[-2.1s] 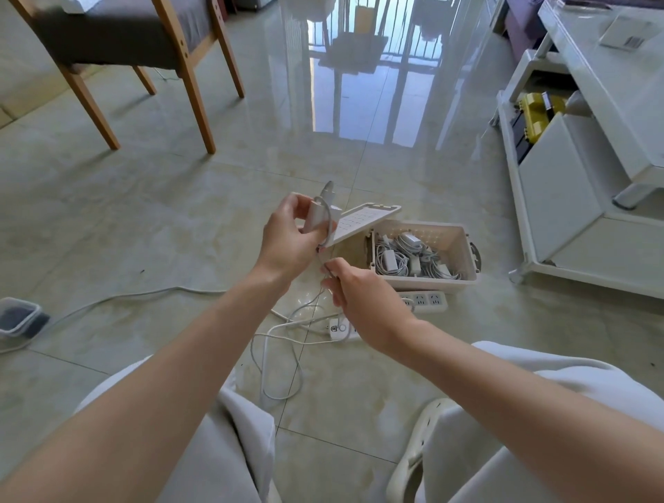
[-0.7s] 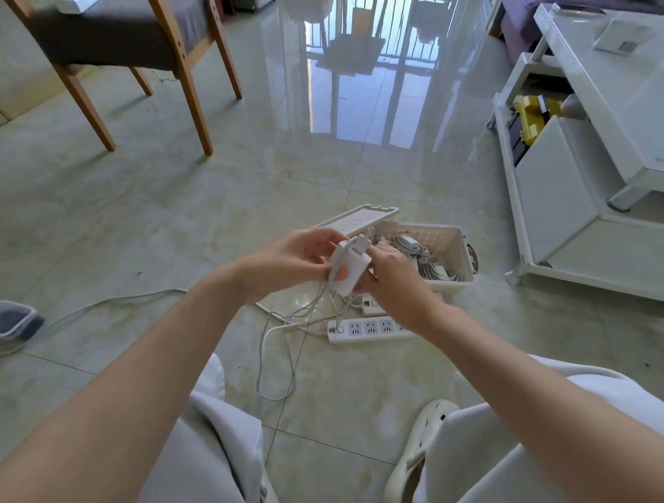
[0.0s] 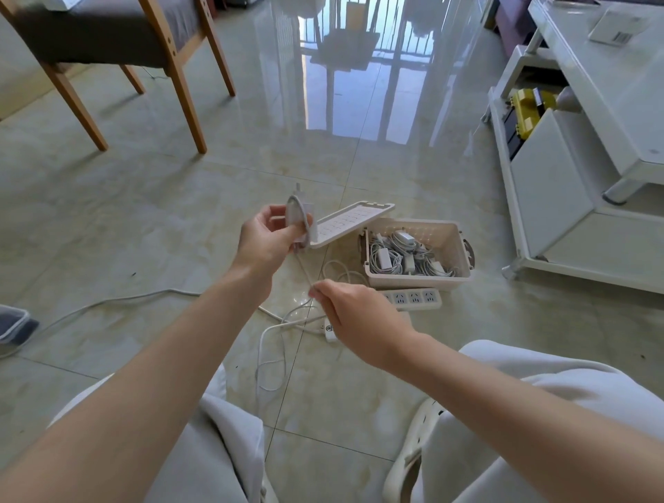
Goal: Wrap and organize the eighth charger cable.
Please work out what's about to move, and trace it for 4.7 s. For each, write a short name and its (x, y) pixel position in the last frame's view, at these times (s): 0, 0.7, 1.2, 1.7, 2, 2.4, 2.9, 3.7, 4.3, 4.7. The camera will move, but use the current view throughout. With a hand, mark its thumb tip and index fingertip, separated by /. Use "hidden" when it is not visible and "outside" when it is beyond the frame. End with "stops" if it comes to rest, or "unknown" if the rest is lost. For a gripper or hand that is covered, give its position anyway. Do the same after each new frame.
white charger with grey cable: (298, 218) (330, 267) (336, 271) (330, 223) (302, 213) (293, 229) (339, 270) (342, 244) (327, 237) (326, 249)
left hand: (310, 215)/(298, 210) (333, 260)/(339, 254) (336, 278)/(351, 264) (338, 232)/(339, 212) (309, 215)/(306, 208) (284, 234)/(293, 214) (337, 270)/(349, 263) (345, 247)/(350, 233) (335, 231)/(327, 228) (320, 254)/(326, 236)
right hand: (316, 288)/(309, 288) (356, 244)/(356, 247) (359, 236)/(357, 245) (338, 263)/(328, 283) (321, 290)/(302, 297) (327, 270)/(328, 293) (366, 245)/(370, 257) (338, 272)/(330, 305) (323, 286)/(311, 300) (341, 261)/(342, 272)

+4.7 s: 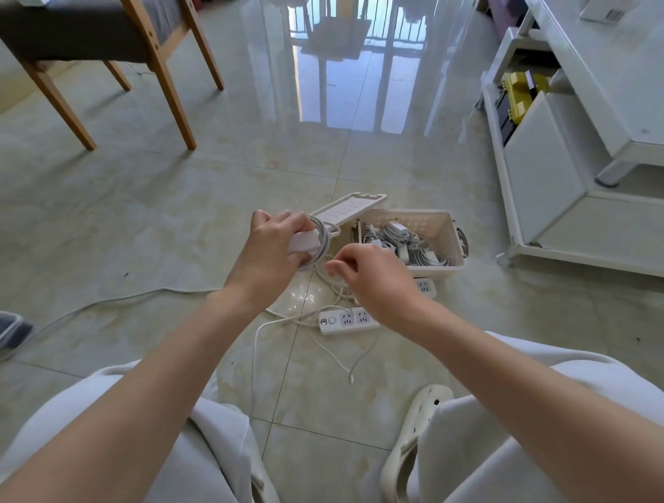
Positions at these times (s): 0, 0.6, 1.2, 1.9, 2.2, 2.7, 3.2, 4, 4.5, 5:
white charger with grey cable: (310, 242) (311, 271) (326, 269) (302, 212) (285, 213) (299, 243) (319, 262) (317, 212) (309, 219) (305, 247)
left hand: (305, 247)/(310, 228) (305, 274)/(320, 264) (326, 282)/(335, 262) (306, 210)/(305, 203) (291, 211)/(287, 206) (286, 242)/(302, 224) (321, 258)/(327, 256) (323, 214)/(321, 201) (298, 231)/(308, 208) (292, 251)/(312, 235)
right hand: (325, 254)/(327, 265) (338, 253)/(336, 251) (346, 235)/(339, 242) (318, 255)/(311, 278) (306, 269)/(295, 280) (323, 250)/(332, 259) (346, 233)/(347, 240) (320, 252)/(308, 260) (294, 282)/(283, 292) (348, 247)/(347, 248)

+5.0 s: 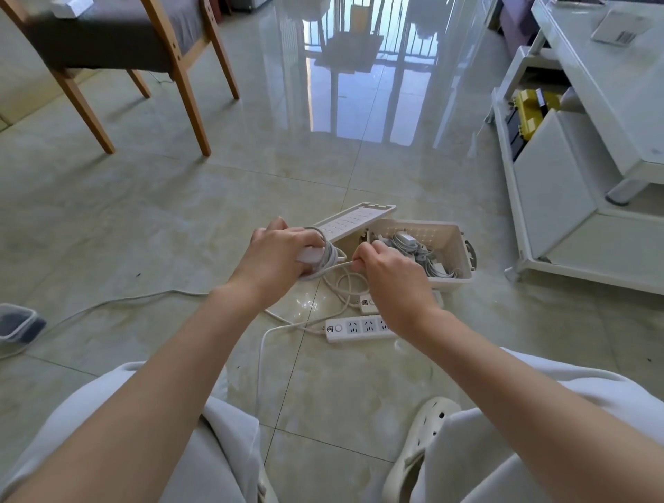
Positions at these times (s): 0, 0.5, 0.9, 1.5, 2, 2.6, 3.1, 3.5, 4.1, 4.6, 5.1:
white charger with grey cable: (317, 254) (335, 264) (348, 249) (331, 238) (323, 258) (352, 261) (340, 279) (333, 289) (333, 255) (337, 251) (334, 243)
left hand: (306, 258)/(325, 243) (336, 267)/(344, 255) (354, 254)/(359, 228) (329, 234)/(330, 227) (303, 254)/(327, 241) (344, 265)/(357, 250) (317, 283)/(346, 278) (318, 283)/(339, 285) (326, 268)/(322, 217) (311, 249)/(325, 214) (342, 239)/(328, 246)
right hand: (360, 256)/(358, 257) (366, 241)/(358, 246) (361, 247)/(348, 259) (323, 287)/(313, 294) (330, 277)/(326, 279) (370, 237)/(359, 238) (354, 267)/(343, 271) (336, 264)/(335, 286) (350, 235)/(343, 251) (354, 237)/(350, 264) (354, 249)/(343, 274)

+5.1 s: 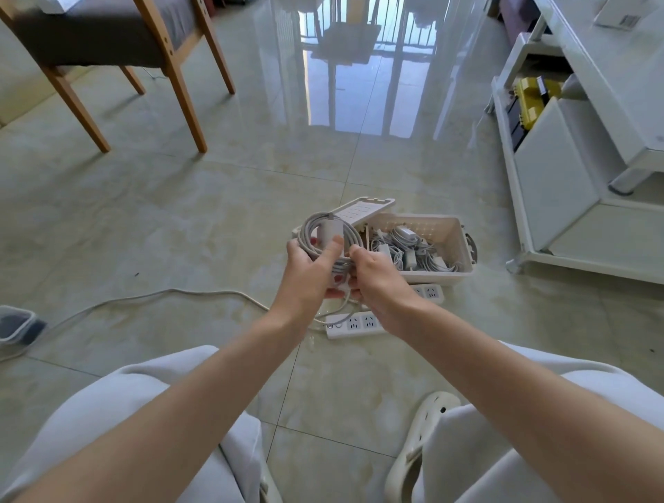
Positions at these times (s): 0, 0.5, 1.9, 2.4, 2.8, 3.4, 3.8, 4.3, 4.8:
white charger with grey cable: (330, 240) (307, 234) (309, 240) (312, 235) (325, 249) (330, 255) (337, 262) (346, 259) (345, 276)
left hand: (338, 236)/(325, 243) (313, 218)/(305, 232) (315, 229)/(312, 237) (317, 222)/(333, 240) (328, 235)/(343, 255) (337, 240)/(349, 255) (346, 247)/(353, 263) (355, 245)/(338, 252) (347, 270)/(325, 271)
right hand: (350, 246)/(340, 271) (337, 276)/(342, 283) (366, 270)/(357, 265) (361, 274)/(346, 274) (348, 266)/(336, 269) (339, 283)/(335, 276) (345, 288)/(334, 263) (349, 250)/(354, 246) (382, 241)/(371, 247)

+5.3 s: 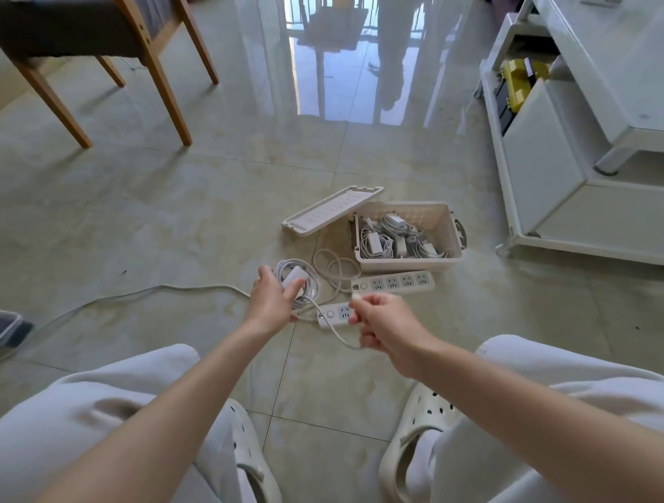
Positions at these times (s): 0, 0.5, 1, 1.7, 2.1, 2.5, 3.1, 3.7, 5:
white charger with grey cable: (297, 282) (319, 282) (343, 288) (337, 295) (343, 301) (327, 296) (322, 297) (313, 280) (351, 293)
left hand: (300, 275)/(281, 275) (317, 272)/(330, 280) (346, 278)/(350, 277) (344, 283)/(333, 283) (347, 292)/(334, 291) (334, 291)/(314, 294) (328, 291)/(306, 294) (314, 272)/(302, 282) (353, 282)/(347, 293)
right hand: (350, 298)/(349, 307) (364, 305)/(356, 315) (354, 297)/(350, 290) (344, 289)/(343, 280) (356, 275)/(364, 278) (352, 275)/(358, 282) (347, 275)/(351, 285) (386, 275)/(367, 277) (366, 310)/(367, 288)

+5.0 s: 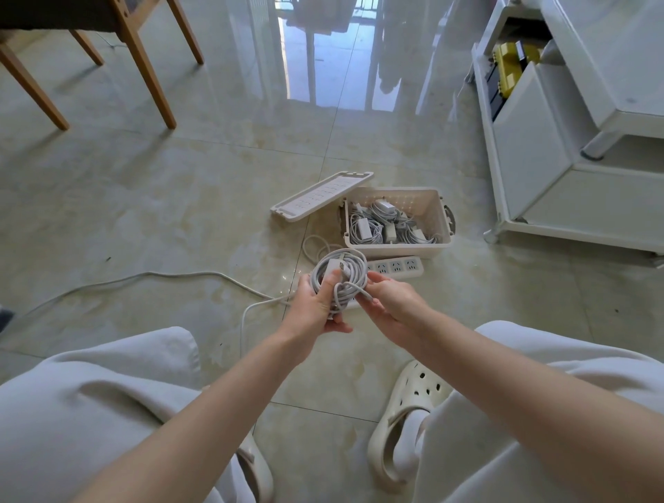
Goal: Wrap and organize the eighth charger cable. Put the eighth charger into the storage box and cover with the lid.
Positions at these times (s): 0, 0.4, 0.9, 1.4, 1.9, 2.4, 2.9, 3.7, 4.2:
white charger with grey cable: (339, 276) (334, 274) (339, 289) (333, 278) (336, 276) (334, 276) (348, 264) (383, 223) (395, 224)
left hand: (341, 264)/(335, 276) (337, 264)/(321, 273) (340, 278)/(335, 292) (334, 273)/(317, 280) (338, 269)/(320, 273) (338, 264)/(325, 272) (353, 264)/(334, 264) (388, 230)/(378, 207) (346, 213)/(352, 198)
right hand: (354, 293)/(355, 270) (361, 264)/(355, 266) (351, 291)/(355, 262) (341, 296)/(334, 293) (336, 276)/(338, 268) (343, 262)/(352, 265) (382, 232)/(378, 241) (374, 200)/(368, 218) (384, 225)/(402, 204)

